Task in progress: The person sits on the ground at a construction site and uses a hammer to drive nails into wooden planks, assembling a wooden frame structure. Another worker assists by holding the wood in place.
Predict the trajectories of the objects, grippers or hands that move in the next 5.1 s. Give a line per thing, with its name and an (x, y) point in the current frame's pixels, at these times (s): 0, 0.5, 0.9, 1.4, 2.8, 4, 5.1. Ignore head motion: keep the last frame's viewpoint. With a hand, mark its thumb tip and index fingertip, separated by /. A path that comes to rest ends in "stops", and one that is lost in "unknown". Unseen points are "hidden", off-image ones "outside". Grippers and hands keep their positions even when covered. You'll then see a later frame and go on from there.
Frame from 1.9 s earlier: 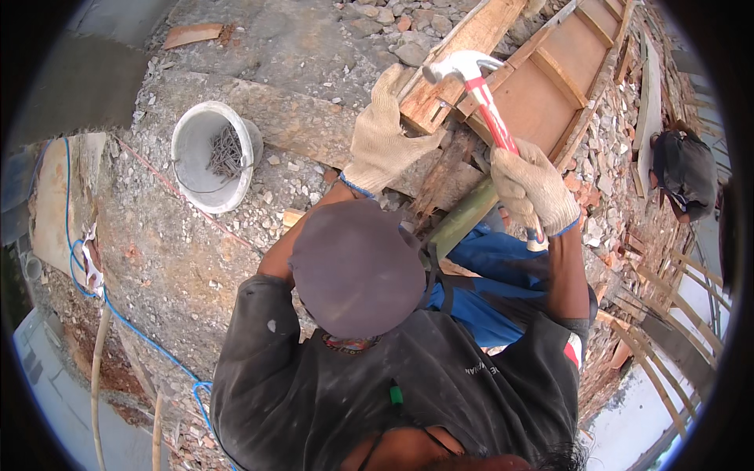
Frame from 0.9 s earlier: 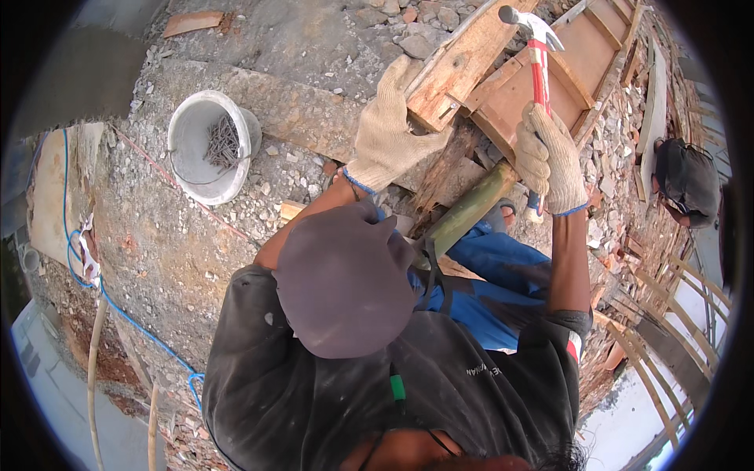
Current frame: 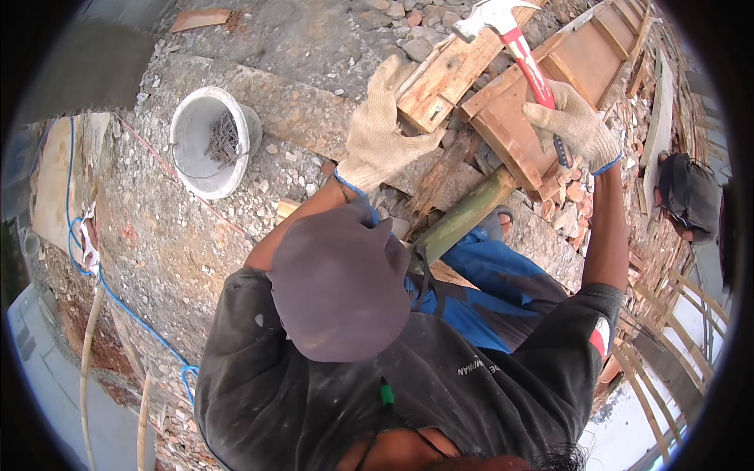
claw hammer with red and white handle: (533, 73) (503, 30) (486, 36) (490, 121) (529, 162) (421, 225) (436, 187)
long narrow wooden formwork frame: (462, 59) (469, 58) (475, 56) (480, 56) (486, 60) (466, 67) (467, 72)
left hand: (440, 135)/(398, 61) (436, 160)/(376, 88) (440, 144)/(406, 91) (438, 148)/(412, 92) (441, 147)/(416, 92) (406, 81)/(439, 90) (414, 159)/(433, 79)
right hand: (527, 109)/(528, 108) (495, 60)/(516, 66) (492, 75)/(501, 77) (509, 110)/(525, 100) (533, 179)/(546, 176) (440, 228)/(452, 219) (455, 191)/(460, 189)

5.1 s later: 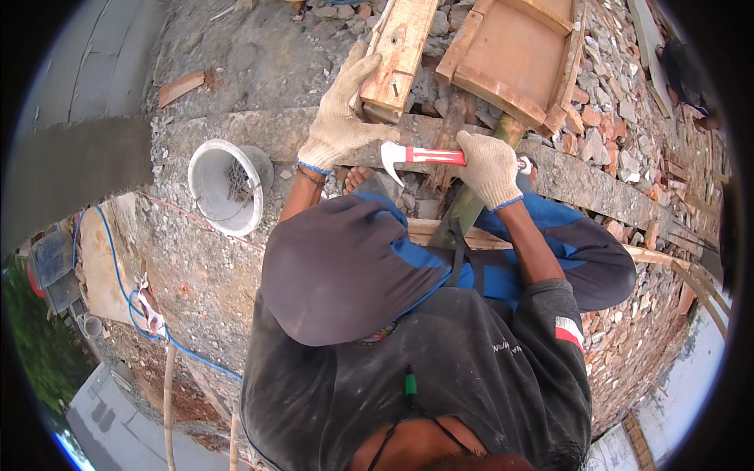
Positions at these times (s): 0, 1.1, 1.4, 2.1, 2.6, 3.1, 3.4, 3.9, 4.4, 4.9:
claw hammer with red and white handle: (441, 157) (535, 78) (487, 124) hidden hidden (478, 118) hidden (609, 118) (482, 112) (497, 98)
long narrow wooden formwork frame: (403, 38) (397, 19) (399, 19) (393, 18) (394, 24) (402, 18) (394, 23) (403, 25) (403, 27) (394, 24)
left hand: (400, 137)/(381, 58) (409, 129)/(394, 68) (413, 126)/(399, 63) (409, 126)/(395, 65) (403, 118)/(392, 63) (413, 125)/(396, 63) (410, 125)/(391, 63) (412, 128)/(394, 65) (409, 126)/(387, 63) (405, 126)/(371, 53)
right hand: (461, 154)/(464, 150) (515, 130)/(529, 129) (473, 156)/(489, 142) (682, 133)/(650, 145) (669, 138)/(626, 132) (484, 162)/(499, 159) unknown

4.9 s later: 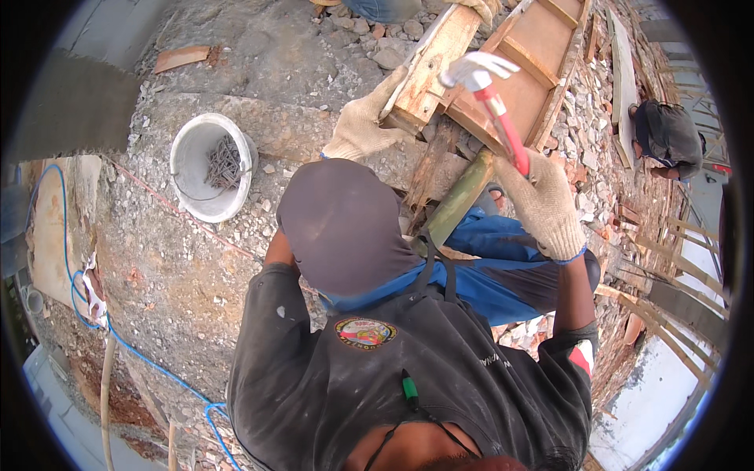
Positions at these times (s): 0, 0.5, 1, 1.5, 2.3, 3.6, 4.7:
claw hammer with red and white handle: (507, 130) (588, 137) (462, 152) (463, 115) (471, 99) (487, 121) (490, 128)
steel nail: hidden hidden hidden hidden hidden (359, 82) (404, 82)
left hand: (410, 139)/(401, 67) (409, 136)/(393, 68) (407, 136)/(394, 70) (378, 148)/(364, 106) (208, 176)/(205, 172) (352, 79)/(358, 55) (397, 94)/(395, 83)
right hand: (499, 163)/(512, 177) (541, 158)/(534, 165) (457, 176)/(464, 180) (436, 119)/(431, 120) (436, 101)/(436, 103) (452, 127)/(451, 117) (455, 138)/(453, 128)

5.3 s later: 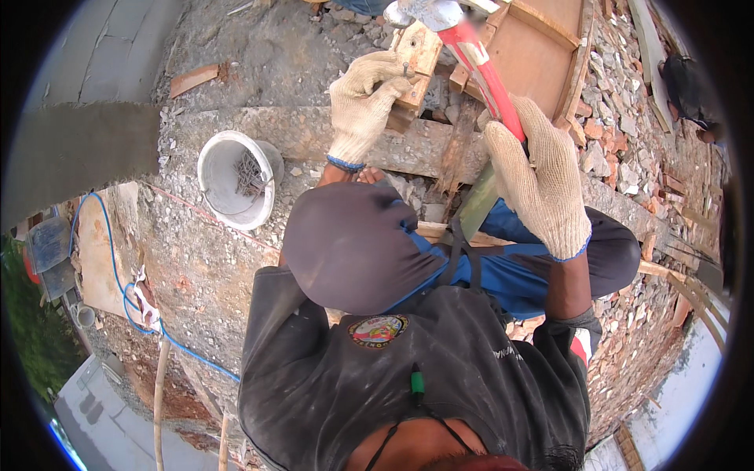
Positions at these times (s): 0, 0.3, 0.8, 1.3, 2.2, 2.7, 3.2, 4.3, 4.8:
claw hammer with red and white handle: (492, 88) (513, 72) (502, 84) (476, 92) (585, 60) (492, 95) (568, 85) hidden hidden
long narrow wooden formwork frame: (418, 47) (418, 47) (418, 47) (418, 47) (418, 47) (427, 11) (432, 24) (429, 17) (435, 15)
left hand: (403, 84)/(400, 72) (403, 80)/(401, 68) (405, 79)/(400, 66) (406, 86)/(401, 74) (406, 92)/(399, 81) (435, 122)/(368, 55) (433, 106)/(380, 66) (435, 110)/(379, 66) (438, 110)/(384, 64)
right hand: (484, 129)/(496, 125) (496, 115)/(511, 115) (492, 120)/(503, 118) (492, 112)/(500, 106) (522, 94)/(525, 100) (490, 122)/(500, 116) (553, 105)/(544, 111) (672, 66)/(651, 85) (704, 139)/(666, 141)

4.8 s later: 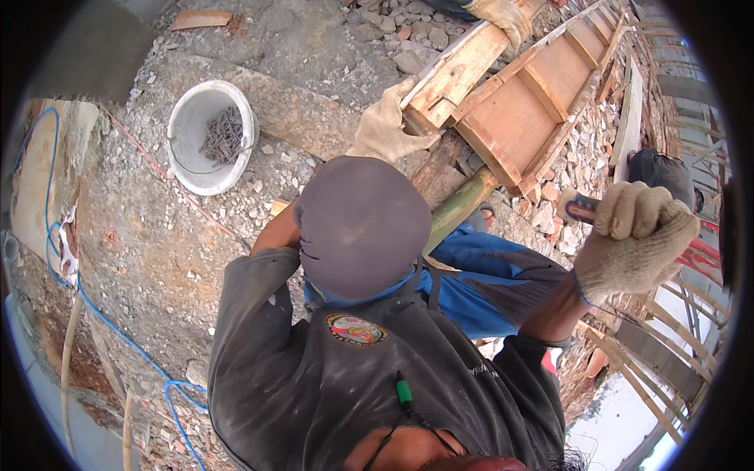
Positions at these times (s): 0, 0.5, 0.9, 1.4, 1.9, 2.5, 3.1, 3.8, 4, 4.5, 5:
claw hammer with red and white handle: (683, 245) (482, 153) (478, 159) (509, 148) (598, 139) (612, 240) (507, 164) (480, 190) (441, 209) (422, 220) (423, 212)
long narrow wooden formwork frame: (474, 57) (477, 53) (475, 60) (474, 56) (468, 51) (477, 57) (474, 60) (458, 73) (458, 73) (458, 73) (446, 74)
left hand: (438, 136)/(409, 78) (440, 138)/(410, 81) (441, 135)/(410, 76) (439, 138)/(409, 82) (436, 141)/(404, 83) (443, 146)/(412, 84) (435, 140)/(403, 82) (391, 166)/(367, 117) (342, 204)/(321, 165) (387, 220)/(377, 169) (408, 138)/(393, 92)
right hand: (668, 221)/(641, 217) (516, 160)/(511, 170) (542, 159)/(514, 167) (498, 180)/(505, 195) (561, 155)/(551, 162) (591, 205)/(563, 207) (490, 193)/(497, 207) (457, 199)/(457, 213) (429, 209)/(428, 220) (418, 205)/(419, 212) (416, 202)/(415, 208)

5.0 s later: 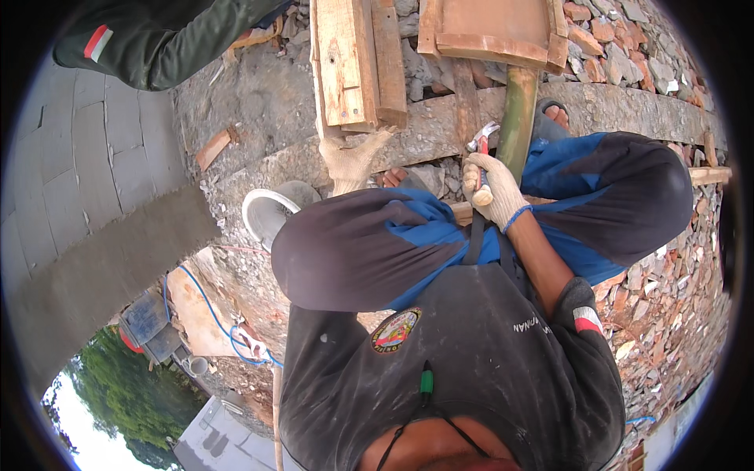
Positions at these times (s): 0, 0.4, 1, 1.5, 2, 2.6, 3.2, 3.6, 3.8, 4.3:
claw hammer with red and white handle: (483, 159) (477, 160) (494, 155) hidden hidden hidden (482, 161) (478, 162) (523, 148) hidden
long narrow wooden formwork frame: (353, 47) outside outside stops
left hand: (386, 126)/(348, 96) (360, 132)/(342, 116) (250, 225)/(243, 227) (286, 205)/(288, 201) (289, 207)/(285, 206) (296, 205)/(294, 206) (282, 221)/(276, 230) (229, 222)/(223, 232) (232, 213)/(229, 224) unknown
right hand: (469, 155)/(472, 161) (464, 158)/(464, 161) (490, 147)/(483, 153) (505, 144)/(497, 149) (498, 142)/(487, 148) (496, 139)/(487, 145) (469, 161)/(471, 166) (462, 186)/(470, 190) (512, 173)/(529, 190) unknown

